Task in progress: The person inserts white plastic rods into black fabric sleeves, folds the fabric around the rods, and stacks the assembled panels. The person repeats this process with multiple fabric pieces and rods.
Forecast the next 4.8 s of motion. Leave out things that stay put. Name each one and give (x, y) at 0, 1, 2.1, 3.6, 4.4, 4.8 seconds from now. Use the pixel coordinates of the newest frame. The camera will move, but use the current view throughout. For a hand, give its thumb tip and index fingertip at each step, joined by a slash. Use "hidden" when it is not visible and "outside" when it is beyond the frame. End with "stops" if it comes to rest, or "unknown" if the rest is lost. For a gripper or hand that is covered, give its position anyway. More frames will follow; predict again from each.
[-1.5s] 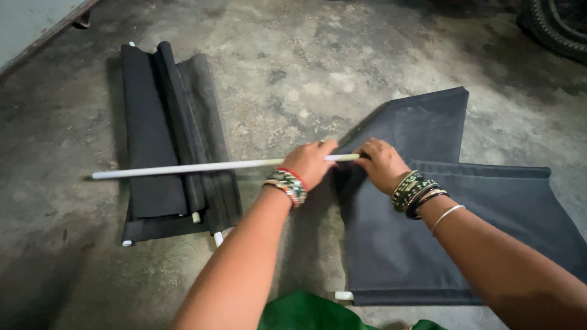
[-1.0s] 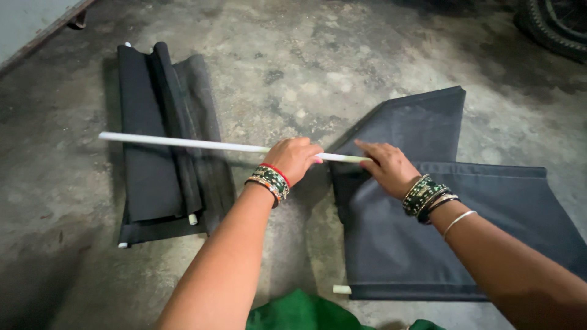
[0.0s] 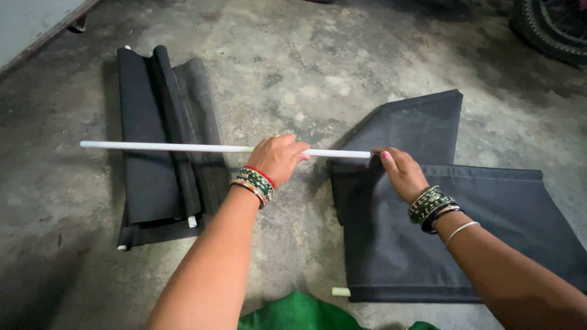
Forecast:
long white plastic rod: (227, 148) (220, 141) (221, 158) (228, 137) (308, 146) (347, 153)
left hand: (306, 156)/(306, 150) (316, 156)/(312, 154) (322, 155)/(316, 158) (330, 153)/(325, 153) (333, 155)/(322, 153) (299, 148)/(290, 146)
right hand: (384, 153)/(375, 150) (368, 158)/(367, 158) (382, 142)/(377, 137) (380, 155)/(381, 151) (366, 149)/(367, 146) (374, 148)/(376, 145)

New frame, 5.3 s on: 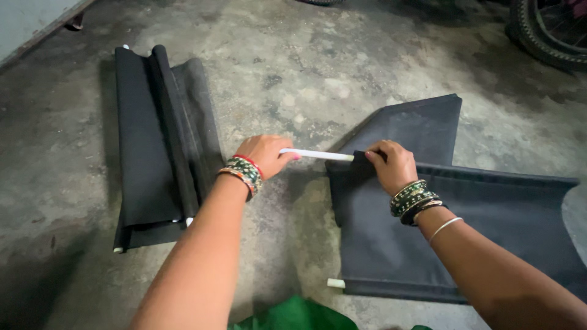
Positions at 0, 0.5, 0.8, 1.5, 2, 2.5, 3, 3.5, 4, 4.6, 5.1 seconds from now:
black fabric panel with rod: (454, 233) (445, 238) (448, 239) (442, 236) (397, 143) (380, 141) (330, 99) (172, 96) (135, 139) (128, 149) (128, 149)
left hand: (296, 155)/(285, 155) (338, 165)/(331, 152) (347, 171)/(345, 151) (333, 166)/(327, 162) (300, 144)/(292, 140) (295, 151)/(285, 150) (232, 145)/(224, 149) (98, 183)/(97, 182) (103, 197)/(106, 204) (156, 155)/(138, 134) (401, 218)/(410, 193)
right hand: (368, 152)/(369, 149) (347, 159)/(349, 156) (346, 163)/(346, 162) (387, 172)/(395, 159) (420, 197)/(449, 185) (404, 194)/(410, 202) (356, 153)/(386, 136) (226, 166)/(238, 119) (210, 188)/(204, 150) (244, 192)/(249, 168) (399, 202)/(410, 178)

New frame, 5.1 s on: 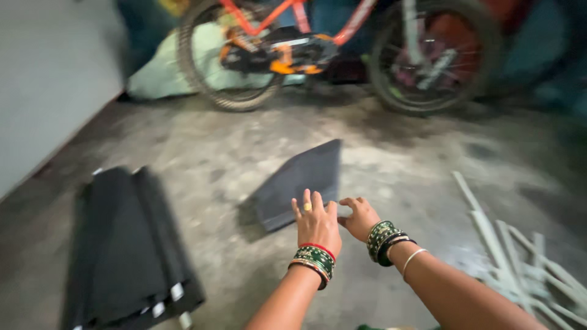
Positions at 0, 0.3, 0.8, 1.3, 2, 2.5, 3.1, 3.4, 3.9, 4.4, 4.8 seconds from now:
long white plastic rod: hidden hidden hidden hidden hidden (585, 303) outside (583, 267) outside (540, 265) (539, 265)
left hand: (329, 220)/(329, 203) (462, 237)/(463, 224) outside outside outside outside outside outside (584, 276)/outside (539, 264)/(537, 263) (541, 265)/(538, 264)
right hand: (338, 218)/(340, 200) (462, 229)/(470, 212) outside outside outside outside outside outside outside outside outside

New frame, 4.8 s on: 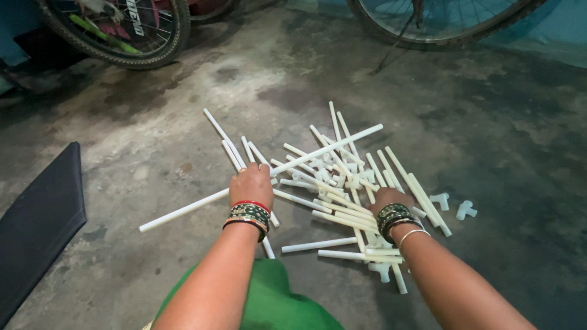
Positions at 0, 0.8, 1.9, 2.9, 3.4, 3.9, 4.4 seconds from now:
long white plastic rod: (263, 177) (262, 179) (284, 181) (299, 182) (340, 187) (388, 244) (370, 208)
long white plastic rod: hidden hidden (307, 184) (302, 183) (359, 189) (405, 258) (388, 212)
short white plastic rod: hidden (398, 167) (352, 74) stops
left hand: (263, 176)/(264, 176) (263, 175)/(264, 175) (283, 182)/(288, 176) (288, 185)/(296, 179) (340, 192)/(352, 183) (372, 243)/(382, 238) (346, 211)/(358, 204)
right hand: (368, 207)/(381, 203) (380, 195)/(385, 184) (342, 186)/(346, 182) (376, 187)/(385, 163) (491, 227)/(509, 204) outside (548, 294)/(563, 263)

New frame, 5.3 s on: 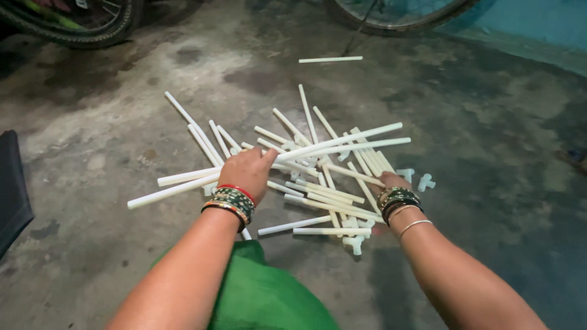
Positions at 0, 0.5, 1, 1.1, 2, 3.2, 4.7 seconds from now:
long white plastic rod: (268, 163) (250, 168) (230, 153) (253, 122) (367, 63) (401, 81) (375, 109)
long white plastic rod: (286, 160) (269, 166) (282, 145) (319, 101) (378, 65) (419, 81) (398, 119)
left hand: (261, 166)/(271, 158) (253, 165)/(260, 162) (228, 152)/(243, 134) (235, 139)/(252, 109) (274, 170)/(278, 165) (272, 145)/(275, 139) (274, 151)/(276, 145)
right hand: (379, 179)/(380, 173) (367, 170)/(393, 143) (359, 161)/(370, 156) (368, 149)/(379, 146) (376, 81)/(380, 79) (427, 87)/(429, 85) (440, 141)/(421, 121)

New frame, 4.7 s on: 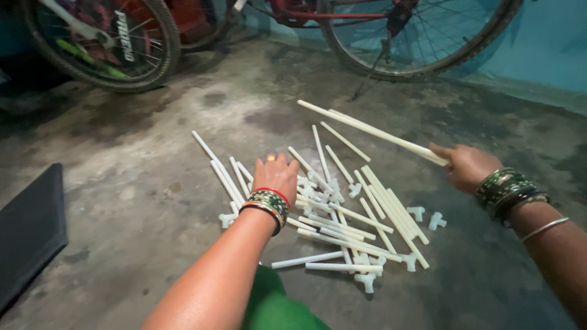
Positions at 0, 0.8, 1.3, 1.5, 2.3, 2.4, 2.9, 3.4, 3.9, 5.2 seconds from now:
black fabric sleeve piece: (29, 234) (29, 234) (29, 234) (29, 234) (29, 234) (29, 234) (34, 218) (37, 209) (33, 212) (128, 191)
long white plastic rod: (385, 136) (14, 296) outside outside outside outside outside stops
long white plastic rod: (408, 145) (159, 225) outside outside outside (7, 328) stops
left hand: (289, 175)/(291, 169) (105, 244)/(101, 239) outside outside outside outside (10, 294)/(11, 294) outside/(10, 261) outside (31, 297)/(16, 280)
right hand: (451, 165)/(431, 146) (222, 209)/(192, 201) (149, 232)/(166, 217) (121, 229)/(135, 223) (92, 278)/(84, 260) (92, 276)/(85, 259) (73, 281)/(63, 267) (79, 275)/(74, 262) (50, 260)/(32, 220) (165, 204)/(163, 184)

